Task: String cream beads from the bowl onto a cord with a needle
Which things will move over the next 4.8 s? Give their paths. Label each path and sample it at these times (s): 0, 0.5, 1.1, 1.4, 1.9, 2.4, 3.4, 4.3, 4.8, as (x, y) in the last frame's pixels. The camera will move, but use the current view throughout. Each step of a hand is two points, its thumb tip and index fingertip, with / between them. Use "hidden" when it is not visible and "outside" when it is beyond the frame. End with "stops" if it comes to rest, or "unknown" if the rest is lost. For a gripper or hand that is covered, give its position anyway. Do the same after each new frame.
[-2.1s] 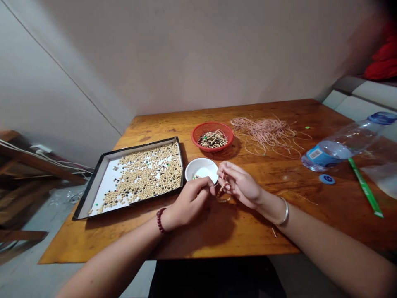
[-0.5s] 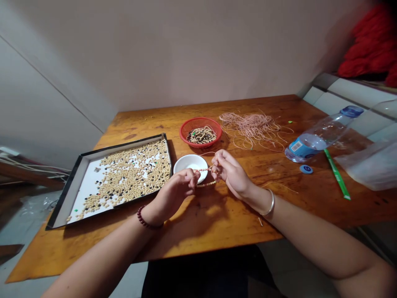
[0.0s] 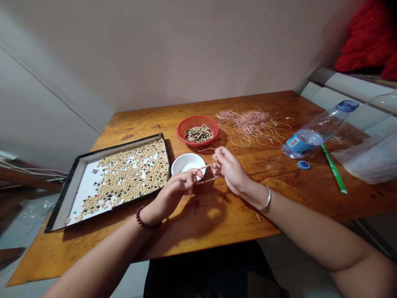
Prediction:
cream bead bracelet: (207, 174) (209, 171) (215, 171) (214, 176) (205, 185) (203, 182) (203, 189) (201, 186) (196, 189)
left hand: (192, 184)/(187, 195) (193, 181)/(198, 190) (202, 190)/(207, 196) (204, 187)/(205, 178) (201, 187)/(203, 187) (193, 174)/(194, 180) (195, 175)/(193, 185) (193, 173)/(193, 182) (188, 173)/(187, 186)
right hand: (214, 150)/(218, 157) (210, 153)/(214, 162) (214, 149)/(218, 157) (208, 154)/(213, 162) (204, 160)/(207, 169) (206, 157)/(211, 164) (203, 168)/(223, 178) (201, 172)/(222, 178) (199, 172)/(217, 181)

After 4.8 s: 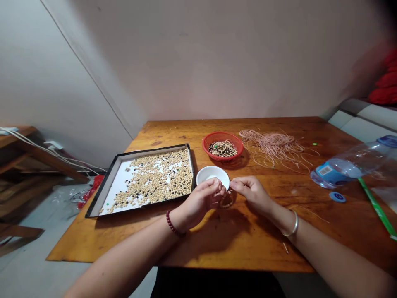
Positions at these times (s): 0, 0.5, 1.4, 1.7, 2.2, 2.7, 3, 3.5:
cream bead bracelet: (226, 199) (230, 200) (227, 185) (225, 185) (229, 178) (234, 169) (226, 142) hidden
left hand: (223, 182)/(218, 194) (229, 189)/(225, 199) (216, 174)/(218, 180) (213, 171)/(213, 178) unknown
right hand: (230, 183)/(245, 195) (234, 179)/(251, 191) (241, 167)/(246, 181) (251, 158)/(256, 172) unknown

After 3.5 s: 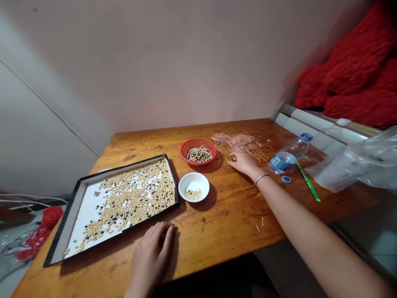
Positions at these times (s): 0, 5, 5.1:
left hand: (173, 230)/(173, 231) (214, 262)/(211, 273) (237, 272)/(228, 279)

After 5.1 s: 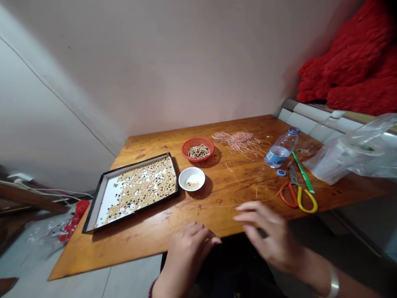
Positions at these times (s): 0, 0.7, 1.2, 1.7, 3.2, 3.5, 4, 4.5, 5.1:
thin beading needle: hidden hidden hidden (187, 232) (187, 212) (185, 205) (188, 195) (189, 196) (197, 194)
thin pink cord: hidden (225, 213) (227, 211) (218, 214) (241, 217) (241, 216) (240, 208) (227, 200) (219, 190)
left hand: (217, 239)/(211, 245) (153, 231)/(151, 238) (148, 231)/(145, 239) (184, 228)/(180, 236) (175, 223)/(178, 224) (156, 195)/(155, 195) (155, 183)/(157, 181) (155, 184)/(156, 186) (177, 196)/(178, 192)
right hand: (240, 223)/(232, 214) (222, 204)/(229, 217) (225, 188)/(230, 192) (192, 231)/(194, 248) (191, 214)/(191, 212) (187, 207)/(190, 209) (189, 199)/(192, 199) (190, 197)/(194, 201) (200, 196)/(204, 201)

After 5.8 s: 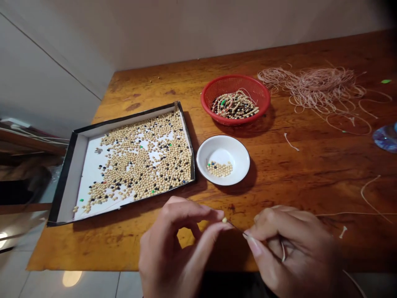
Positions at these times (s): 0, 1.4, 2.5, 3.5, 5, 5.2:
thin beading needle: (236, 228) (242, 229) (256, 263) hidden (218, 207) (214, 200)
thin pink cord: (283, 250) (289, 246) (299, 262) (257, 264) (335, 236) (330, 226)
left hand: (217, 218)/(210, 216) (223, 220)/(228, 214) (251, 255)/(240, 252) (231, 240)/(234, 231) (158, 156)/(158, 157) (157, 160)/(160, 160)
right hand: (248, 234)/(258, 256) (259, 237)/(269, 253) (254, 259)/(274, 276) (240, 241)/(246, 263) (222, 221)/(220, 228) (219, 220)/(211, 215)

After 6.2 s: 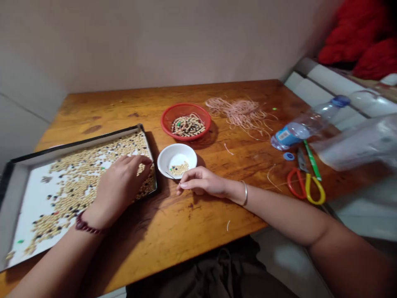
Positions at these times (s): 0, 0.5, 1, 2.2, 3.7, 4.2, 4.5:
thin beading needle: (173, 178) (178, 173) (181, 172) (174, 187) (175, 188) stops
thin pink cord: (244, 181) (244, 186) (242, 192) (238, 192) stops
left hand: (152, 166)/(152, 165) (151, 173)/(151, 171) (152, 179)/(156, 179) (163, 181)/(165, 185) (165, 185)/(165, 187) stops
right hand: (180, 188)/(181, 190) (182, 184)/(180, 184) (184, 182)/(183, 183) (180, 194)/(182, 199) (182, 193)/(186, 198) stops

